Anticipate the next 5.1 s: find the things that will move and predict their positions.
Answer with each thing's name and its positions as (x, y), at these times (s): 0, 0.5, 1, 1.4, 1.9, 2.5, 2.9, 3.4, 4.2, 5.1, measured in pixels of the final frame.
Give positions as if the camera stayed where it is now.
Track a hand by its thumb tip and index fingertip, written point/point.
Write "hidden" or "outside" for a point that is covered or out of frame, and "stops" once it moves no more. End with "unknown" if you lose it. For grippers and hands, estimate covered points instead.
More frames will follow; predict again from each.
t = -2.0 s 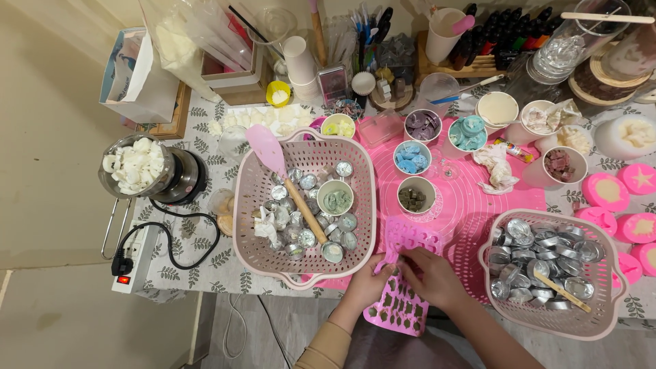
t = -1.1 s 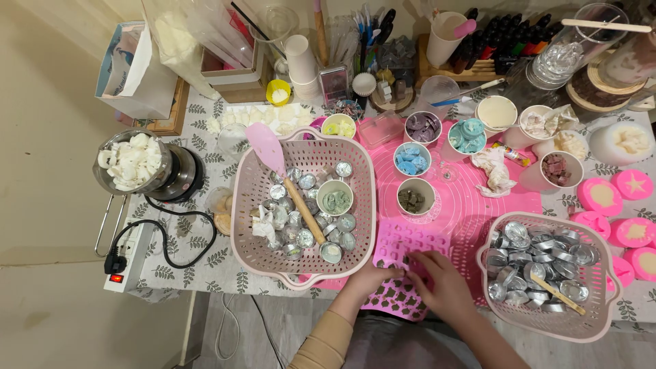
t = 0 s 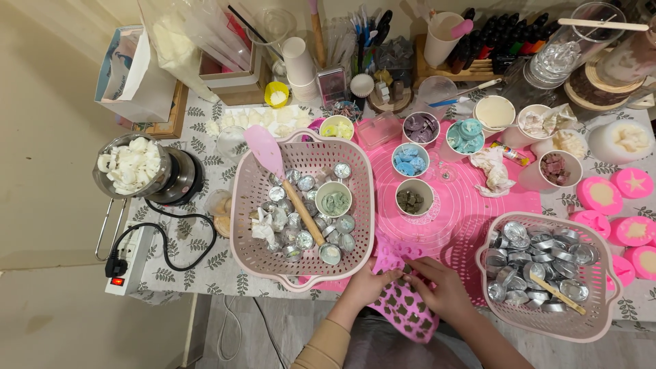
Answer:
pink silicone mold: (404, 285) (402, 281) (406, 279) (406, 278) (409, 266) (409, 265) (409, 262) (408, 265) (409, 267) (407, 271)
small dark green wax piece: (407, 269) (407, 263) hidden hidden hidden (421, 206) hidden hidden hidden hidden
small dark green wax piece: hidden hidden hidden hidden hidden hidden (389, 265) (392, 266) hidden (416, 206)
left hand: (400, 271)/(396, 264) (398, 264)/(396, 257) (404, 268)/(404, 264) (401, 268)/(403, 261) (404, 266)/(402, 260) (385, 274)/(384, 260) (384, 271)/(385, 271) (386, 271)/(388, 271) (385, 270)/(385, 265) (376, 285)/(376, 263)
right hand: (409, 280)/(408, 263) (409, 273)/(411, 255) (411, 273)/(414, 262) (407, 273)/(413, 261) (421, 258)/(423, 249) (424, 217)/(421, 208) (391, 282)/(391, 261) (393, 279)/(394, 261) (392, 271)/(395, 261) (421, 211)/(417, 202)

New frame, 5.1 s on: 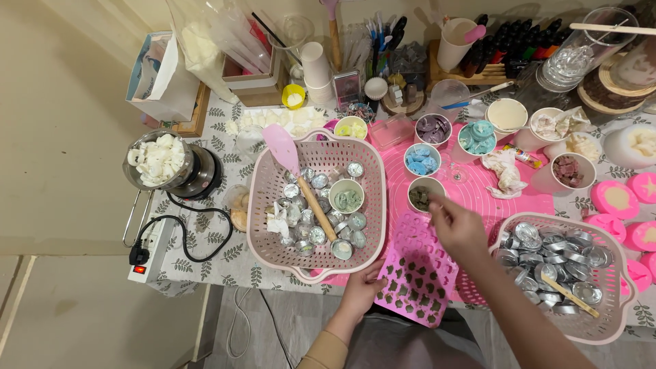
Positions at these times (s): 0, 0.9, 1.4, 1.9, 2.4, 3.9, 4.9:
small dark green wax piece: hidden (405, 269) (417, 233) hidden hidden hidden hidden
left hand: (387, 282)/(387, 261) (399, 279)/(402, 277) (389, 278)/(387, 282) (380, 284)/(383, 282) (388, 280)/(388, 285) (385, 290)/(388, 267) (380, 281)/(380, 285)
right hand: (434, 208)/(429, 200) (404, 279)/(405, 262) (417, 242)/(417, 238) (406, 250)/(405, 236) (392, 287)/(396, 268) (434, 208)/(437, 196) (386, 293)/(387, 272)

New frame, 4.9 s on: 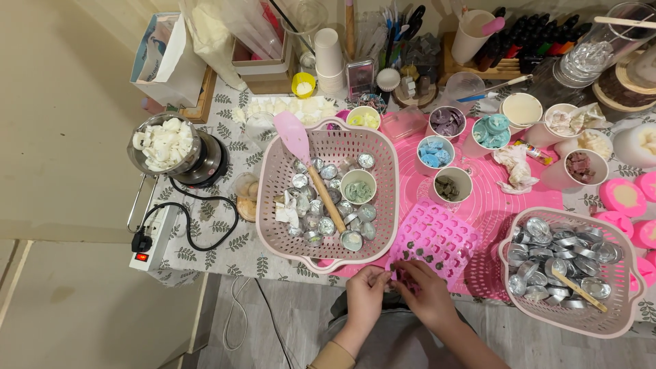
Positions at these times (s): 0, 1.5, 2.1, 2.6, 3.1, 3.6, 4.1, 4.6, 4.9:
pink silicone mold: (430, 251) (426, 252) (417, 256) (419, 254) (427, 248) (426, 251) (429, 249) (441, 249) (447, 247)
small dark green wax piece: hidden (397, 262) (441, 212) (451, 185) hidden hidden hidden hidden hidden
left hand: (388, 272)/(388, 276) (389, 268)/(395, 267) (369, 262)/(378, 258) (384, 279)/(386, 273) (395, 274)/(395, 283) (397, 271)/(394, 279) (402, 272)/(404, 274) (420, 269)/(418, 281) (425, 269)/(425, 271)
right hand: (396, 284)/(397, 263) (400, 269)/(399, 261) (444, 217)/(442, 213) (453, 192)/(456, 180) (404, 286)/(403, 262) (405, 282)/(407, 256) (411, 279)/(414, 256) (430, 281)/(424, 253) (436, 279)/(423, 248)

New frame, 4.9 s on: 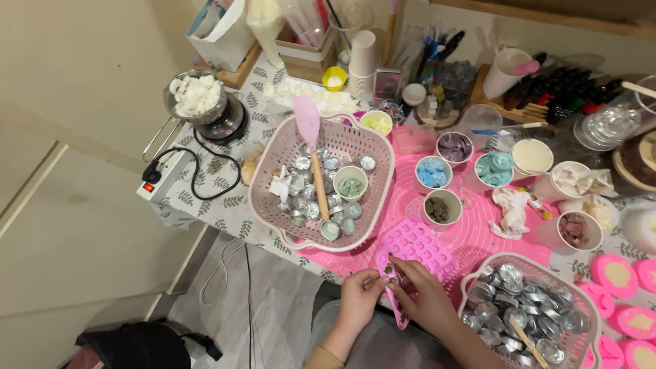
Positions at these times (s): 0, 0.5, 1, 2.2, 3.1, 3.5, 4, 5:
left hand: (387, 278)/(387, 280) (384, 282)/(383, 287) (387, 283)/(388, 277) (366, 261)/(368, 261) (386, 269)/(388, 272) (385, 271)/(386, 269) (374, 255)/(374, 253) (388, 246)/(391, 242)
right hand: (390, 288)/(388, 256) (389, 292)/(384, 264) (390, 293)/(385, 267) (438, 224)/(440, 220) (390, 275)/(391, 254) (390, 278)/(389, 258) (423, 236)/(423, 227) (398, 253)/(399, 232)

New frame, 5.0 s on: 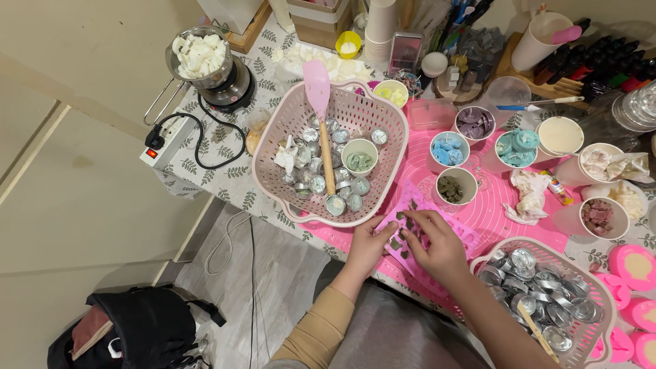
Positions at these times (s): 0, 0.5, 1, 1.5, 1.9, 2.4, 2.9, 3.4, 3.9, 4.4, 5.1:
pink silicone mold: (422, 238) (423, 243) (424, 249) (421, 253) (424, 251) (425, 250) (428, 247) (426, 249) (425, 251) (422, 249) (427, 244)
small dark green wax piece: hidden hidden hidden hidden hidden hidden (398, 239) (399, 242) (442, 200) hidden hidden
left hand: (395, 225)/(398, 221) (398, 230)/(401, 227) (396, 233)/(400, 234) (397, 233)/(400, 232) (386, 227)/(382, 226) (386, 239)/(388, 233) (391, 240)/(395, 242) (390, 240)/(396, 240) (382, 235)/(385, 234) (382, 241)/(384, 238) (379, 241)/(382, 241)
right hand: (404, 233)/(407, 211) (403, 237)/(406, 217) (403, 242)/(409, 223) (403, 240)/(409, 227) (451, 198)/(456, 190) (401, 243)/(404, 223) (396, 250)/(401, 229) (396, 252)/(400, 233) (439, 208)/(446, 198) (404, 241)/(407, 227) (388, 255)/(395, 232)

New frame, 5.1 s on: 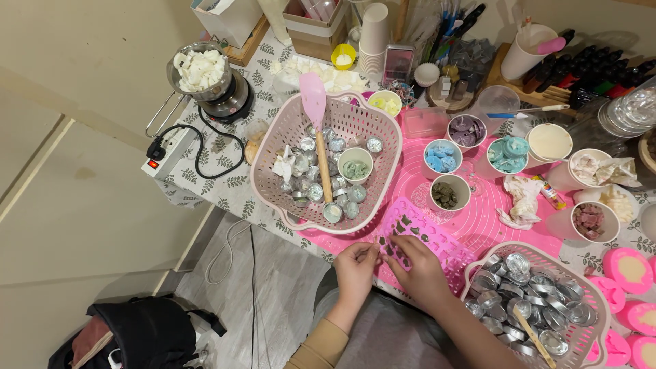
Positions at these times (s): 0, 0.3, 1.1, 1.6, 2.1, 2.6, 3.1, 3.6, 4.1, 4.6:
pink silicone mold: (422, 248) (420, 248) (420, 251) (419, 257) (409, 256) (411, 256) (414, 257) (414, 262) stops
left hand: (376, 246)/(378, 247) (364, 244)/(367, 245) (376, 248)/(378, 243) (379, 246)/(382, 245) (369, 241)/(371, 241) (378, 254)/(379, 246) (384, 257)/(384, 259) (386, 258)/(390, 255) (380, 254)/(383, 250) (385, 255)/(388, 252)
right hand: (385, 259)/(391, 237) (384, 257)/(386, 238) (381, 256)/(381, 235) (386, 252)/(387, 234) (412, 228)/(412, 221) (431, 228)/(427, 210) (386, 260)/(388, 240) (387, 258)/(389, 243) (432, 216)/(432, 208) (400, 252)/(403, 237)

